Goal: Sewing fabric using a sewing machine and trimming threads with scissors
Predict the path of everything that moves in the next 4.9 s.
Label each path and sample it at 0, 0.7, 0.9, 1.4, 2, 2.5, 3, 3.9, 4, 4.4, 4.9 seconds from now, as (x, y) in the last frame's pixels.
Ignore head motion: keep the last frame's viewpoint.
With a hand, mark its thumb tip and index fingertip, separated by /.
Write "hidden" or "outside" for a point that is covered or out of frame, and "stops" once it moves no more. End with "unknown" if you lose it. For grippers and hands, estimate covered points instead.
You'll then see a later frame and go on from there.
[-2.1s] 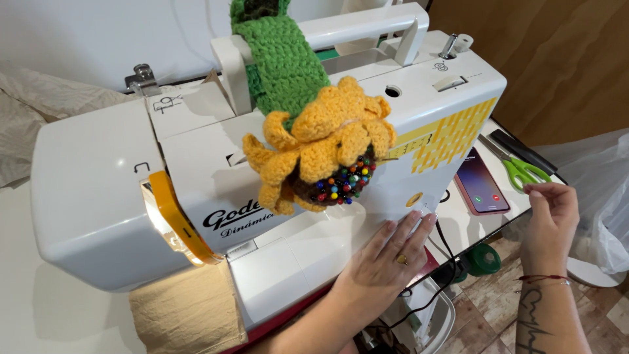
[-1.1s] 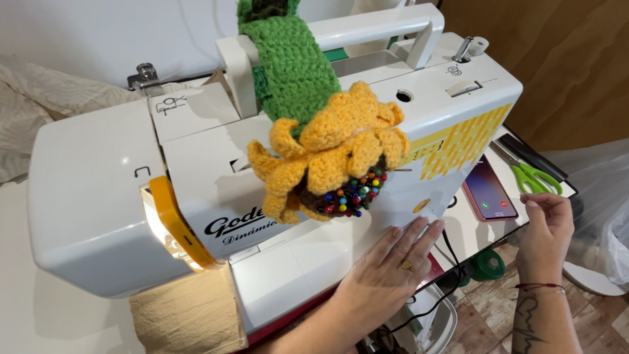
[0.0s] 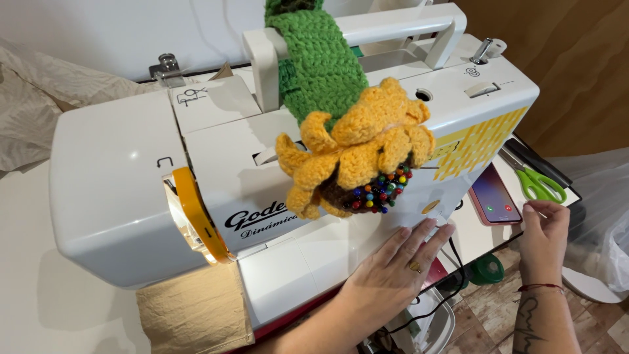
tan fabric strip: (194, 308) (194, 308) (194, 308) (194, 308) (194, 308) (194, 308) (194, 308) (194, 308) (194, 308) (161, 258) (170, 252)
left hand: (429, 263)/(446, 230) (428, 264)/(447, 231) (429, 264)/(447, 230) (424, 263)/(446, 230) (424, 265)/(447, 233) (423, 266)/(446, 232) (421, 266)/(445, 233) outside outside (210, 293)/(205, 281) (210, 296)/(214, 279)
right hand: (530, 208)/(535, 204) (508, 177)/(493, 165) (493, 162)/(480, 155) (488, 164)/(480, 166) (518, 165)/(495, 160) (518, 181)/(518, 167) (530, 186)/(521, 176) unknown

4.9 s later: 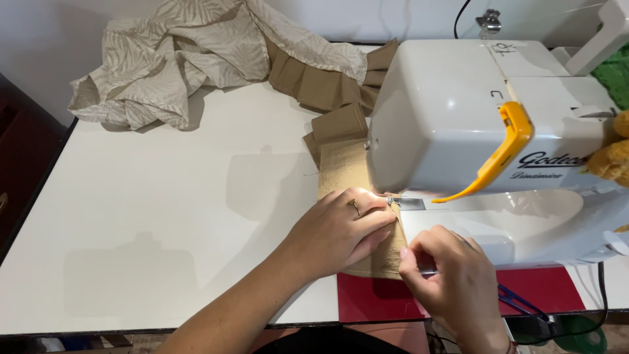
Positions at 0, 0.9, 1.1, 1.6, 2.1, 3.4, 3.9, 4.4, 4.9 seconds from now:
left hand: (386, 230)/(390, 218) (390, 232)/(392, 207) (391, 231)/(392, 206) (390, 233)/(395, 206) (390, 239)/(386, 211) (388, 238)/(395, 217) (388, 235)/(393, 221) (387, 236)/(396, 210) (390, 246)/(399, 218)
right hand: (412, 254)/(421, 265) (469, 153)/(465, 130) (474, 123)/(469, 101) (450, 182)/(448, 162) (413, 244)/(421, 254) (410, 252)/(399, 245) (409, 254)/(398, 243) (411, 258)/(399, 247) (399, 261)/(401, 247)

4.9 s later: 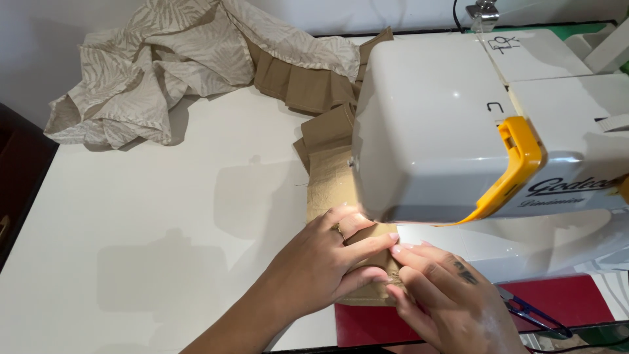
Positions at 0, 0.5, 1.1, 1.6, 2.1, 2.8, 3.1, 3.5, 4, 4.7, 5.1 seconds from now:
left hand: (383, 271)/(392, 239) (392, 270)/(379, 229) (382, 262)/(390, 241) (389, 272)/(388, 228) (386, 272)/(392, 227) (388, 282)/(395, 236) (388, 281)/(395, 236) (384, 275)/(393, 235) (380, 266)/(393, 236) (371, 261)/(389, 240) (371, 262)/(386, 250)
right hand: (394, 288)/(395, 271) (403, 288)/(399, 276) (398, 286)/(401, 281) (400, 287)/(401, 283) (398, 288)/(399, 280) (497, 173)/(496, 157) (507, 130)/(507, 113) (455, 160)/(456, 131) (410, 283)/(415, 298) (386, 329)/(401, 310) (384, 337)/(398, 299)

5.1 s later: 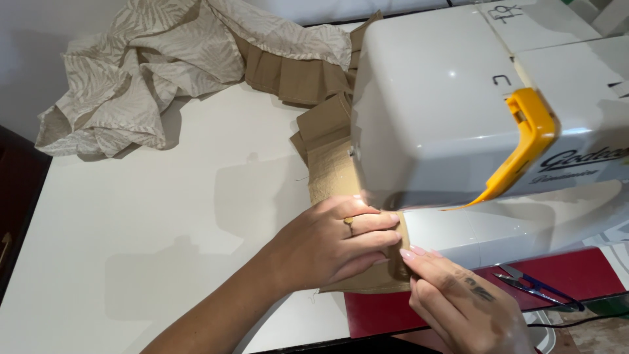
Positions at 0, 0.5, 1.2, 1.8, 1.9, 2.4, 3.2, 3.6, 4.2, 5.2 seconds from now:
left hand: (381, 251)/(395, 238) (384, 258)/(388, 251) (391, 254)/(407, 238) (380, 257)/(400, 252) (382, 261)/(401, 256) (379, 273)/(408, 266) (379, 276)/(406, 267) (381, 277)/(403, 270) (388, 295)/(403, 294) (390, 297)/(408, 285)
right hand: (402, 326)/(412, 286) (417, 312)/(420, 290) (390, 325)/(410, 280) (426, 311)/(441, 290) (456, 294)/(445, 288) (413, 299)/(423, 293) (413, 293)/(420, 295) (415, 294)/(422, 297) (414, 296)/(423, 296) (416, 295)/(417, 301)

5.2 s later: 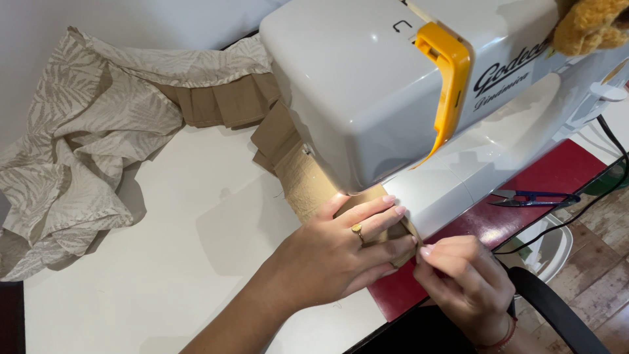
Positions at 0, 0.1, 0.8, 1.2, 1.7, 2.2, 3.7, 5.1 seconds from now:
left hand: (398, 261)/(409, 242) (397, 260)/(407, 245) (394, 259)/(403, 258) (389, 259)/(403, 261) (386, 258)/(405, 258) (390, 258)/(409, 258) (383, 246)/(399, 243) (377, 240)/(379, 213)
right hand: (422, 249)/(424, 254) (419, 250)/(421, 255) (424, 255)/(418, 253) (420, 257)/(416, 255) (454, 275)/(419, 256) (436, 252)/(418, 253) (419, 241)/(406, 240) (413, 217)/(395, 214)

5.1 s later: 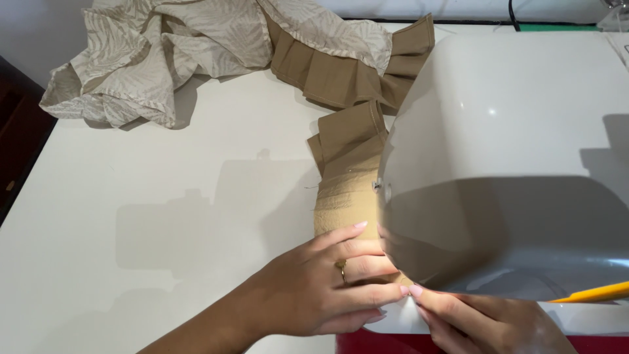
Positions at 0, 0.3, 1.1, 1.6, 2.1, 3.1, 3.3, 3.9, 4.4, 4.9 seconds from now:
left hand: (383, 311)/(404, 289) (392, 321)/(407, 293) (398, 329)/(409, 294) (401, 325)/(409, 299) (390, 327)/(399, 304) (398, 310)/(404, 272) (402, 305)/(391, 267) (406, 323)/(402, 278) (410, 329)/(397, 276) (408, 339)/(397, 283)
right hand: (431, 309)/(415, 292) (441, 306)/(420, 286) (437, 294)/(427, 283) (439, 295)/(421, 286) (430, 320)/(419, 293) (425, 319)/(415, 296) (424, 321)/(414, 298) (424, 318)/(415, 299) (427, 308)/(419, 291) (428, 309)/(423, 295)

